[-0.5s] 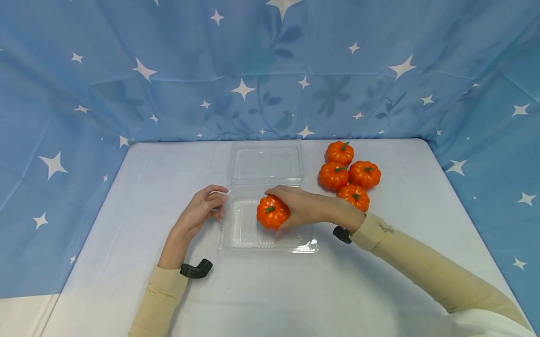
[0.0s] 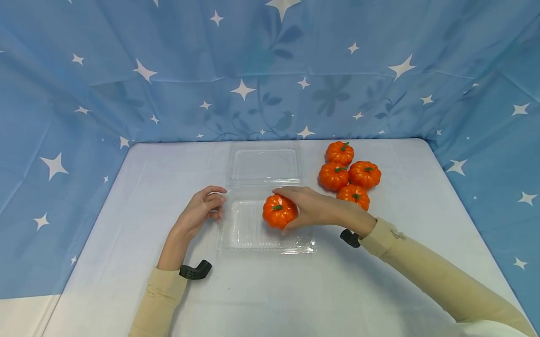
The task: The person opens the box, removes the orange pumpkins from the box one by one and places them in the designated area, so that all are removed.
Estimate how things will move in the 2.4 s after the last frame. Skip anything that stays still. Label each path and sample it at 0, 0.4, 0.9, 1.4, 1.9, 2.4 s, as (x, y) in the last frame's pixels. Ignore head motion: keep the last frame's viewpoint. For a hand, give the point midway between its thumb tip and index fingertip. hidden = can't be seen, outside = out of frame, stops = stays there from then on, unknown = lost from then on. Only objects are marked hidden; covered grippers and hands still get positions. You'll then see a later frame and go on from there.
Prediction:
small orange pumpkin: (279, 212) (289, 209) (311, 208) (324, 198) (323, 200) (320, 201)
right hand: (283, 212) (293, 210) (315, 210) (329, 200) stops

